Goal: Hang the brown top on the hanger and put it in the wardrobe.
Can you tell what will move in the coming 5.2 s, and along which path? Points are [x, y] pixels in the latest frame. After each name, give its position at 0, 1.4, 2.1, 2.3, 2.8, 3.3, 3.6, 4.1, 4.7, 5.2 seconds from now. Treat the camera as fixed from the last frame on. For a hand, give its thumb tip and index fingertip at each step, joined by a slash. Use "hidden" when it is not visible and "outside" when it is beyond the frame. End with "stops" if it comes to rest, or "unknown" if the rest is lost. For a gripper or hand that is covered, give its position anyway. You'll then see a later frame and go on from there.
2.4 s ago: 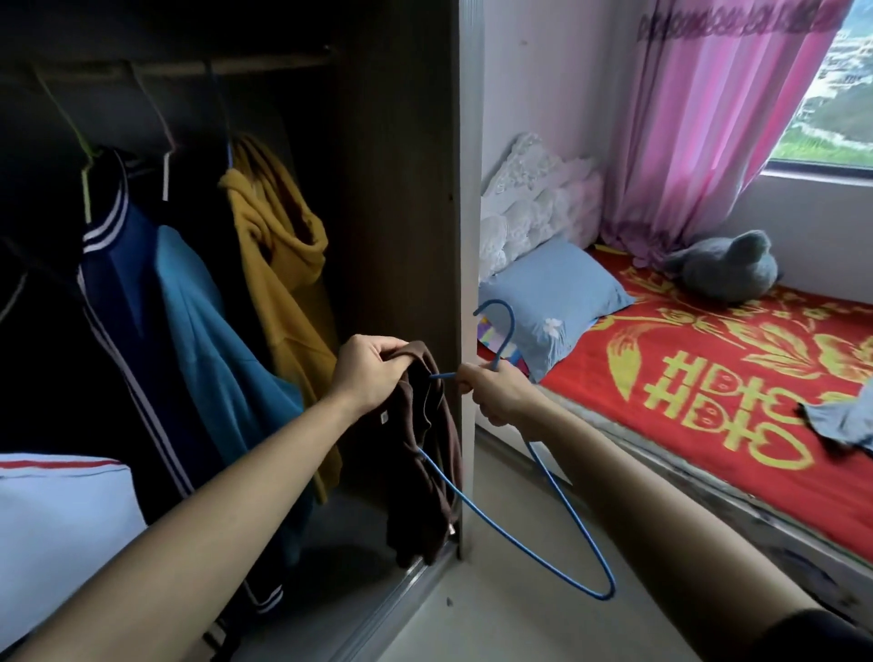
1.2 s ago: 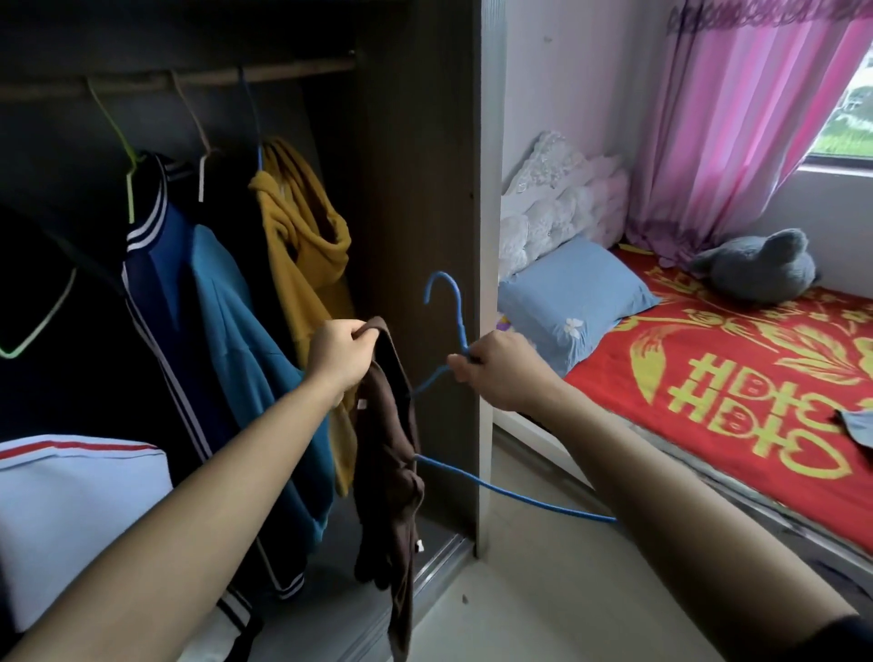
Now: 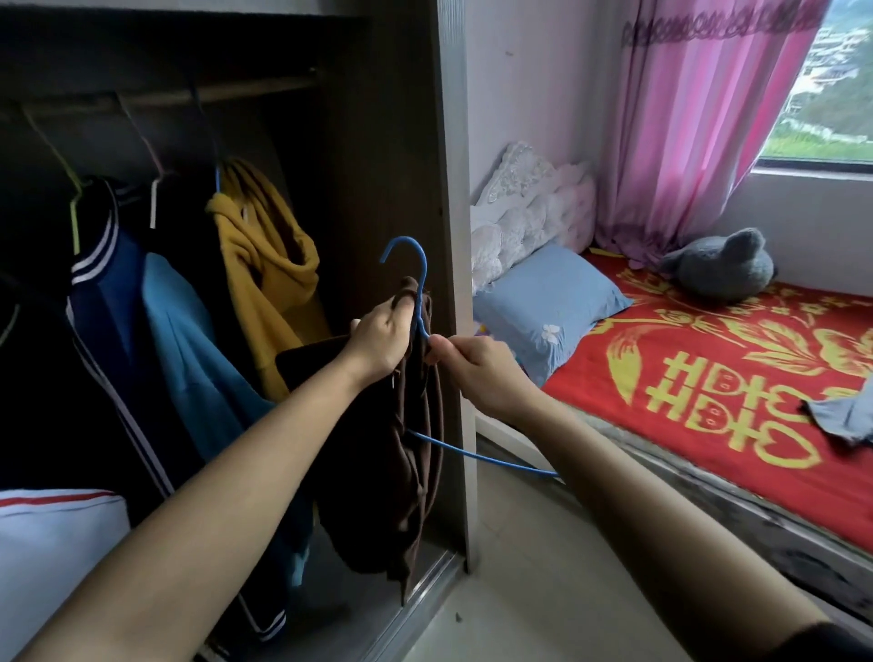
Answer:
brown long-sleeved top: [371, 450] [359, 446] [360, 447] [367, 443] [378, 439] [420, 449] [419, 445] [399, 451] [398, 451] [408, 448]
blue wire hanger: [420, 362] [360, 306] [354, 308] [334, 313] [328, 334] [388, 335] [394, 329] [393, 334] [385, 351] [386, 355]
left hand: [409, 289]/[424, 302] [353, 266]/[358, 298] [357, 267]/[355, 301] [331, 288]/[328, 300] [330, 308]/[321, 319] [409, 327]/[401, 321] [405, 329]/[409, 333] [404, 328]/[407, 336] [398, 349]/[397, 358] [399, 367]/[401, 373]
right hand: [431, 333]/[426, 366] [406, 429]/[399, 406] [409, 432]/[410, 417] [453, 408]/[448, 397] [500, 381]/[506, 377] [467, 344]/[469, 334] [509, 331]/[506, 306] [521, 363]/[514, 366] [504, 294]/[495, 308] [503, 272]/[489, 282]

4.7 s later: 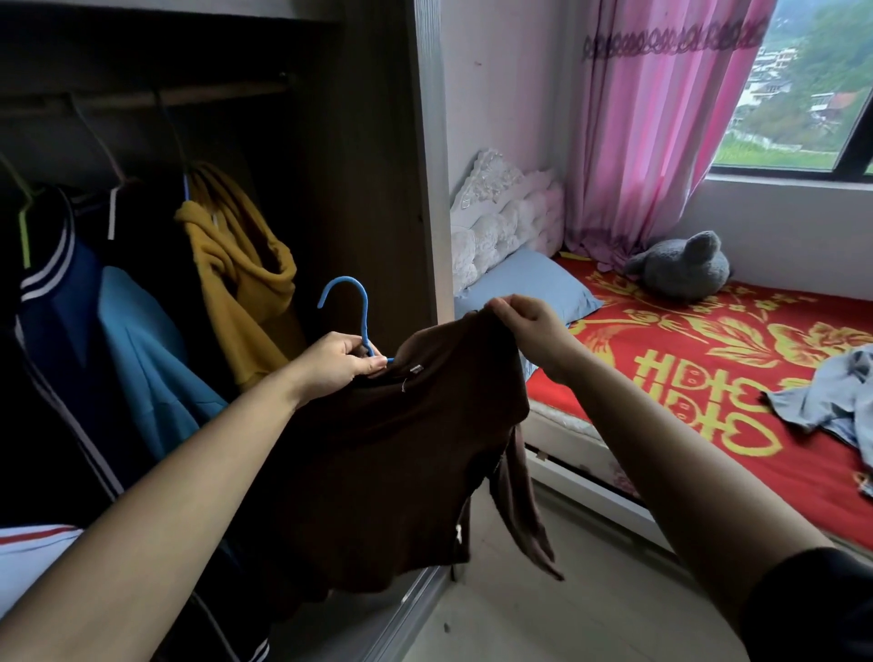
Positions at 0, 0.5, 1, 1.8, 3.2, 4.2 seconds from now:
brown long-sleeved top: [389, 464] [398, 461] [366, 465] [387, 457] [402, 424] [362, 422]
blue wire hanger: [371, 362] [371, 366] [344, 345] [401, 338] [449, 279] [389, 291]
left hand: [384, 360]/[383, 368] [386, 377]/[388, 383] [357, 349]/[364, 356] [392, 348]/[401, 332] [309, 347]/[306, 342] [295, 315]/[309, 333]
right hand: [491, 300]/[482, 315] [490, 279]/[476, 289] [507, 386]/[499, 401] [436, 350]/[427, 330] [486, 288]/[485, 289] [443, 284]/[436, 288]

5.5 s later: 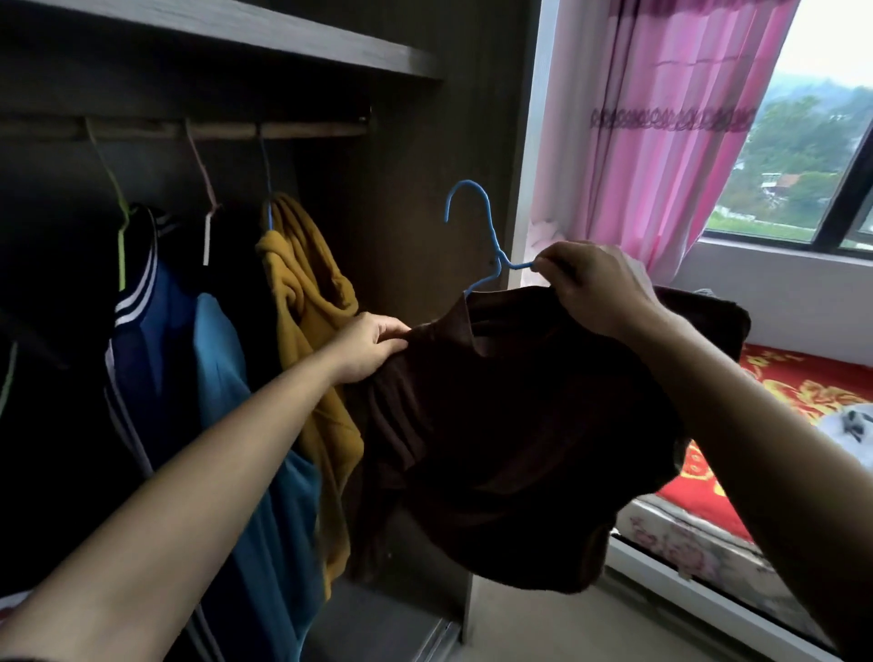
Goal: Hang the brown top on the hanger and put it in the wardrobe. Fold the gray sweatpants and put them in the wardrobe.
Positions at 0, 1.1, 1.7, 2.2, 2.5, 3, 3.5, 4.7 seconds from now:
brown long-sleeved top: [525, 430] [479, 305] [400, 292] [403, 319] [403, 319] hidden hidden hidden
blue wire hanger: [502, 266] [436, 184] [360, 186] [355, 187] hidden hidden hidden hidden
gray sweatpants: [851, 434] [851, 434] [851, 434] [851, 434] [851, 434] [851, 434] [851, 434] outside
left hand: [405, 342]/[418, 340] [317, 192]/[302, 136] [295, 194]/[281, 131] [349, 277]/[324, 243] [454, 457]/[435, 419] [682, 480]/[655, 442] [856, 457]/[836, 424] outside/[853, 425]
right hand: [541, 256]/[534, 263] [445, 196]/[451, 208] [359, 200]/[359, 201] [417, 295]/[422, 272] [503, 458]/[521, 418] [736, 506]/[771, 463] outside outside

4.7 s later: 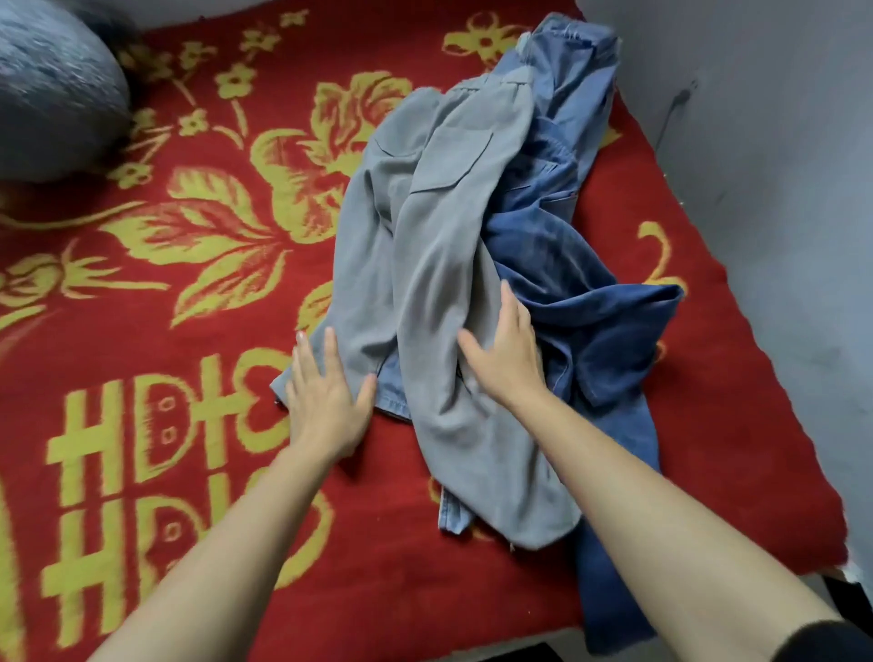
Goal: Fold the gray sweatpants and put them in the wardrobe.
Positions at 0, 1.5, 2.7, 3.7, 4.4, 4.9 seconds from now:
gray sweatpants: [430, 293] [400, 402] [392, 462] [76, 402] [144, 474] [220, 527]
left hand: [371, 370]/[322, 328] [316, 423]/[316, 370] [358, 478]/[367, 421] unknown
right hand: [461, 330]/[508, 282] [389, 355]/[409, 306] [446, 587]/[444, 559] unknown

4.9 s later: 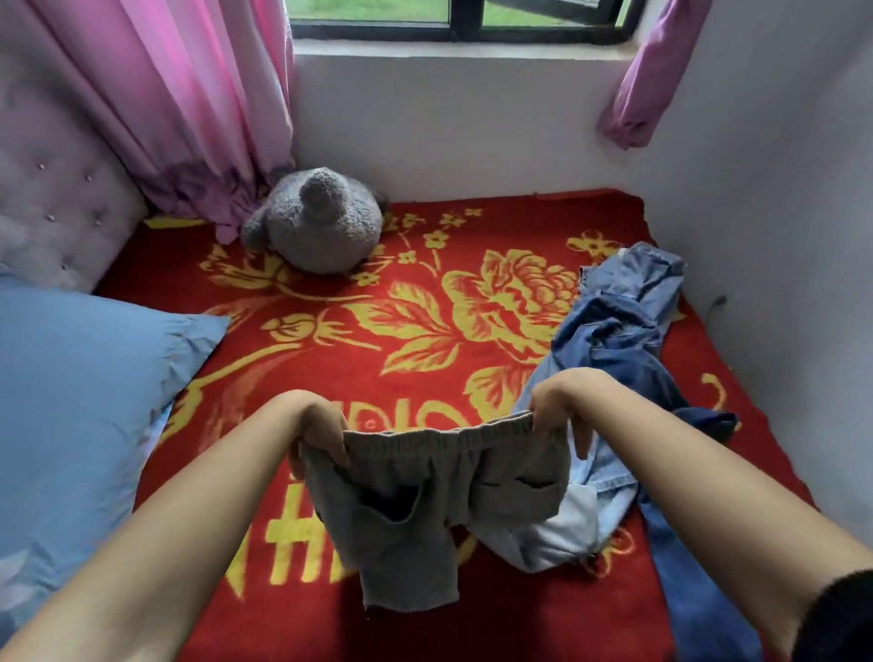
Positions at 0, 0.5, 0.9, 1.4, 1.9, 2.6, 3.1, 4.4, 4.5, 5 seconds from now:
gray sweatpants: [436, 498] [428, 242] outside [417, 464] [411, 508] [415, 515] [421, 517] [391, 529] [381, 532] [377, 533]
left hand: [342, 467]/[343, 466] [280, 61]/[314, 48] outside [341, 569]/[362, 540] outside/[358, 644] [403, 642]/[381, 646] [442, 629]/[428, 585] [362, 640]/[362, 639] [343, 655]/[342, 648] [336, 633]/[326, 640]
right hand: [546, 433]/[551, 430] [570, 1]/outside outside [539, 543]/[515, 519] [513, 659]/[495, 619] [465, 622]/[507, 630] [496, 583]/[506, 560] [374, 496]/[364, 495] [351, 501]/[344, 498] [357, 535]/[361, 516]

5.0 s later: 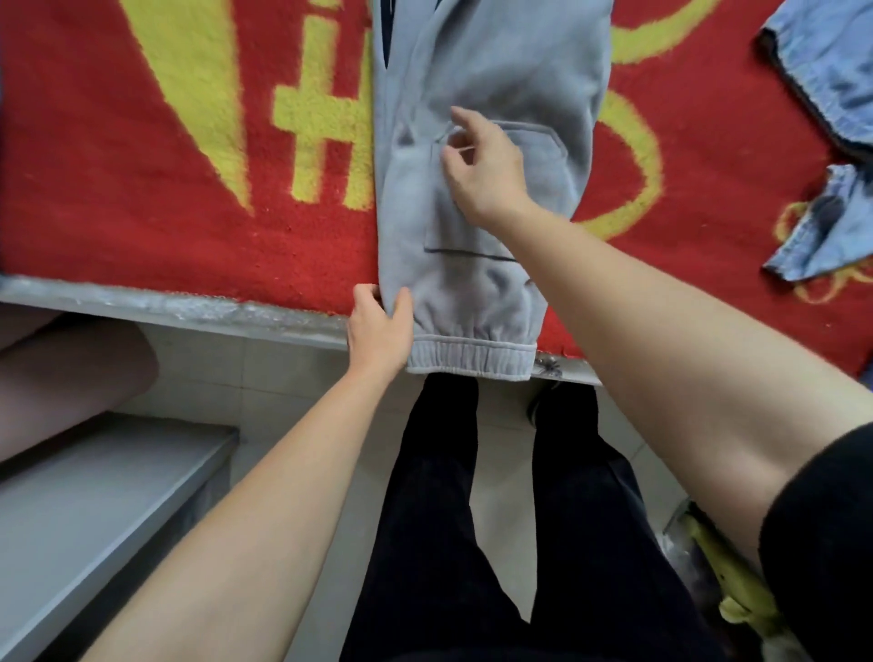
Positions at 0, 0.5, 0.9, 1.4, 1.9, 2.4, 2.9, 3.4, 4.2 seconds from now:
gray sweatpants: [484, 157] [498, 166] [510, 201] [530, 130] [519, 87] [498, 57] outside outside [500, 51]
left hand: [402, 290]/[384, 294] [416, 286]/[409, 303] [433, 363]/[419, 375] [469, 203]/[429, 173] [475, 63]/[466, 60] [390, 29]/[386, 35] outside outside outside
right hand: [449, 151]/[455, 119] [518, 282]/[522, 291] [533, 351]/[535, 354] [597, 136]/[615, 118] outside outside outside outside outside

